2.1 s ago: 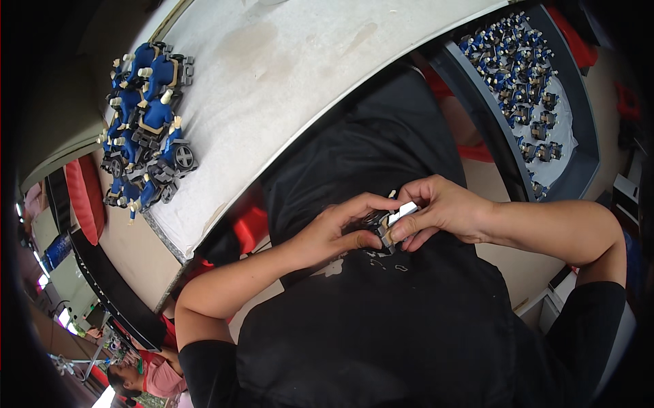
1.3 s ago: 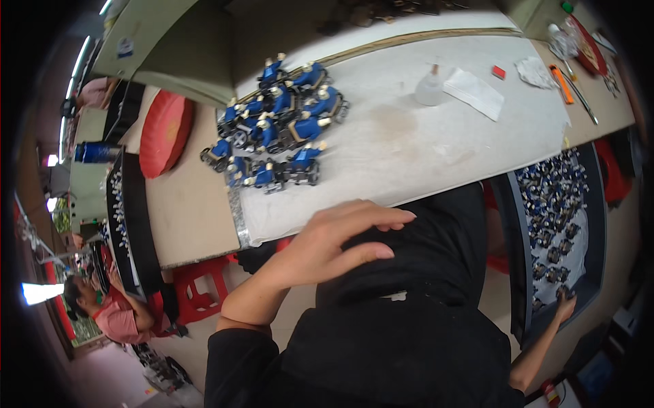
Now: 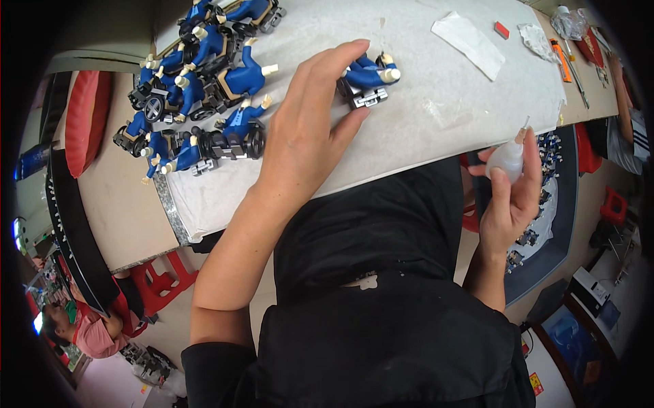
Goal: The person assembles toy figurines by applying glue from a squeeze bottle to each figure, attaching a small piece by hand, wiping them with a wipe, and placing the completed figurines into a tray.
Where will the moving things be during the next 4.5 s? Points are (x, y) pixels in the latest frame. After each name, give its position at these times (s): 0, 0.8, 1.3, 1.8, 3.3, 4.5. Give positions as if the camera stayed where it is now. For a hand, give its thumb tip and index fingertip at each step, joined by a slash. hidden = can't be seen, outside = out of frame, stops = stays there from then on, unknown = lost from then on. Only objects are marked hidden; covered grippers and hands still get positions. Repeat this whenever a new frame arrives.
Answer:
blue wheelchair figurine: (366, 79) (384, 89) stops
translucent glue squeeze bottle: (507, 160) (447, 166) (442, 165) stops
left hand: (361, 112)/(359, 44) (370, 114)/(386, 54) (371, 114)/(388, 55) (368, 115)/(391, 55) (369, 116)/(388, 53) (365, 115)/(382, 54)
right hand: (492, 165)/(511, 134) (417, 176)/(463, 157) (411, 173)/(456, 154) stops

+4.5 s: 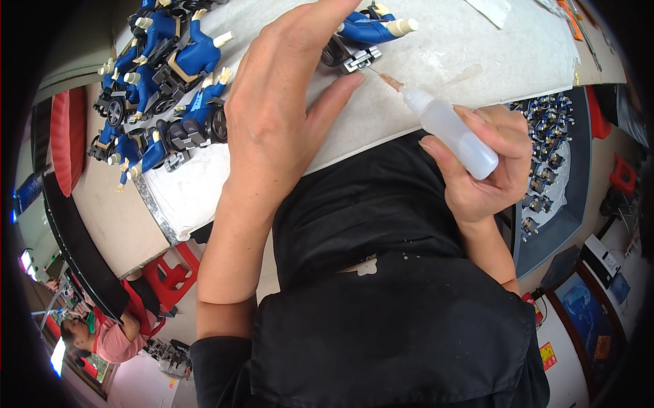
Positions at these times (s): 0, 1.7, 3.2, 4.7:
blue wheelchair figurine: (363, 37) (343, 43) (335, 39) (337, 28)
translucent glue squeeze bottle: (450, 130) outside stops
small gray and tan backrest piece: hidden hidden (427, 52) (347, 61)
left hand: (349, 73)/outside (350, 85)/(324, 1) (351, 100)/(303, 20) (342, 58)/outside
right hand: (410, 142)/(466, 115) outside (448, 64)/(440, 45) (387, 48)/(368, 40)

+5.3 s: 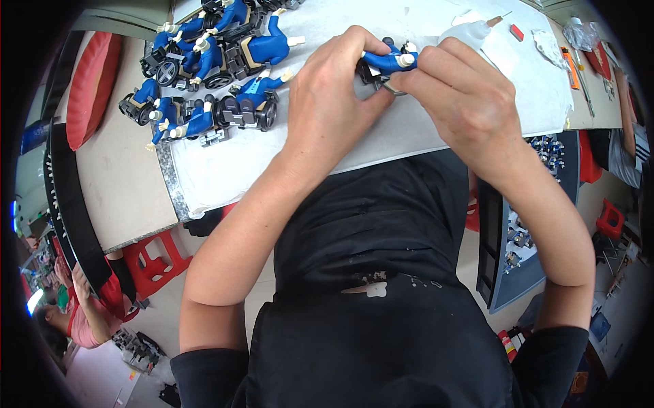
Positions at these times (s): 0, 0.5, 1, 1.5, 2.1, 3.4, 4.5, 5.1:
blue wheelchair figurine: (386, 66) (391, 69) (436, 228) (425, 236) (532, 170) (530, 181) (421, 252) (451, 212)
white folded wipe: (498, 49) (498, 49) (498, 49) (498, 49) (490, 32) (533, 160) (494, 68) (494, 68)
small gray and tan backrest piece: (393, 89) (410, 81) (442, 221) (432, 230) (536, 172) (534, 181) (426, 247) (457, 207)
left hand: (386, 85)/(379, 52) (395, 97)/(385, 54) (418, 237)/(432, 188) (417, 239)/(423, 200) (495, 63)/(494, 47) (511, 151)/(533, 152) (397, 276)/(429, 235) (425, 251)/(464, 190)
right hand: (422, 85)/(403, 70) (423, 94)/(419, 62) (448, 234)/(444, 222) (430, 239)/(424, 234) (532, 170)/(526, 167) (531, 181)/(529, 178) (419, 263)/(421, 250) (457, 220)/(462, 192)

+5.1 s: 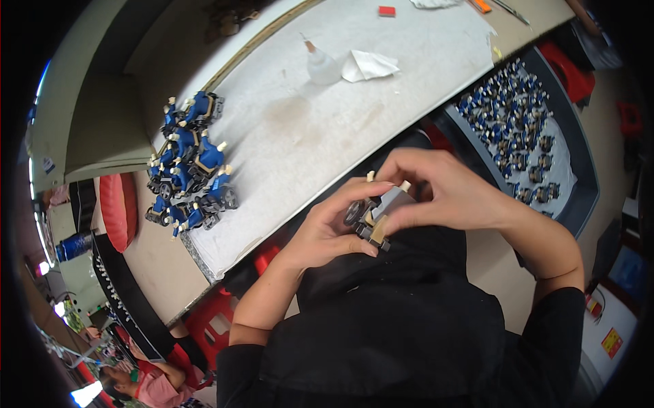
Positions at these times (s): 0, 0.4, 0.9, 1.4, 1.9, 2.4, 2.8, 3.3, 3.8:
blue wheelchair figurine: (378, 215) (324, 185) (319, 173) (321, 174) (365, 191) (558, 159) hidden hidden hidden
blue wheelchair figurine: (209, 157) (209, 157) (209, 157) (209, 157) (209, 157) (209, 157) (209, 157) (214, 156) (285, 124)
translucent glue squeeze bottle: (322, 66) (322, 66) (322, 66) (322, 66) (322, 66) (322, 66) (322, 66) (322, 66) (371, 82)
white folded wipe: (368, 66) (370, 73) (348, 202) (385, 47) stops
small gray and tan backrest piece: (389, 207) (326, 174) (319, 162) (320, 164) (375, 176) (561, 162) hidden hidden hidden
left hand: (380, 256)/(387, 190) (355, 210)/(305, 192) (341, 192)/(300, 181) (347, 200)/(293, 181) (366, 231)/(352, 160) (361, 206)/(347, 148) (214, 208)/(201, 196) (220, 160)/(215, 144) (298, 133)/(277, 120)
right hand: (392, 219)/(391, 191) (397, 75)/(386, 65) (378, 205)/(349, 198) (400, 101)/(387, 62) (372, 179)/(378, 173) (556, 158)/(562, 160) (559, 177)/(567, 173) (425, 67)/(423, 31) (377, 97)/(381, 66)

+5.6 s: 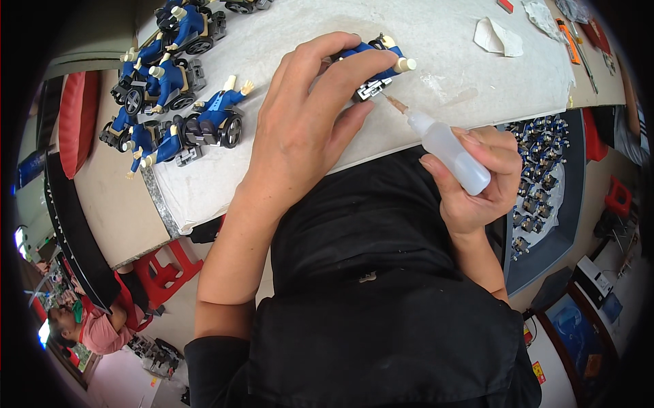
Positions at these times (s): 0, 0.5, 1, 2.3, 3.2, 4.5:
translucent glue squeeze bottle: (450, 153) (450, 150) (453, 156) (445, 155) (447, 148) outside
right hand: (411, 161)/(463, 140) (412, 156)/(463, 136) (416, 163)/(468, 143) (408, 164)/(459, 142) (412, 157)/(462, 135) outside

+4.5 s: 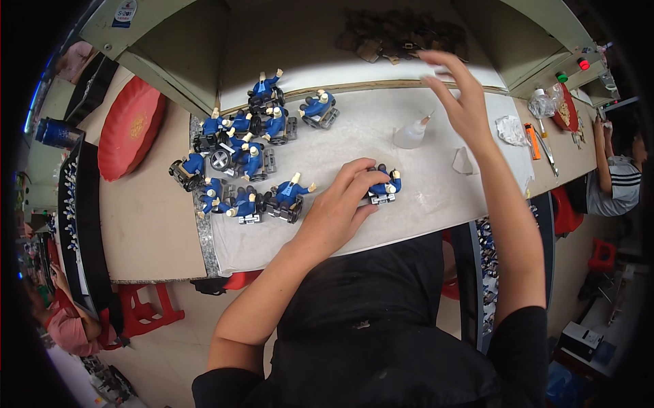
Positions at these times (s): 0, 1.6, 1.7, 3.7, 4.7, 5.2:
blue wheelchair figurine: (382, 187) (382, 183) (382, 184) (395, 311) (476, 239) (485, 234)
white folded wipe: (464, 161) (464, 161) (464, 161) (464, 161) (476, 163) (475, 224)
small gray and tan backrest piece: hidden (386, 200) (386, 200) (402, 308) (484, 242) (487, 237)
left hand: (374, 211)/(381, 180) (377, 200)/(388, 170) (377, 200)/(388, 170) (378, 328)/(397, 295) (462, 177)/(463, 164) (478, 229)/(476, 218)
right hand: (422, 79)/(420, 60) (400, 203)/(392, 196) (400, 202)/(392, 195) (395, 317)/(395, 311) (476, 246)/(470, 239) (480, 237)/(480, 234)

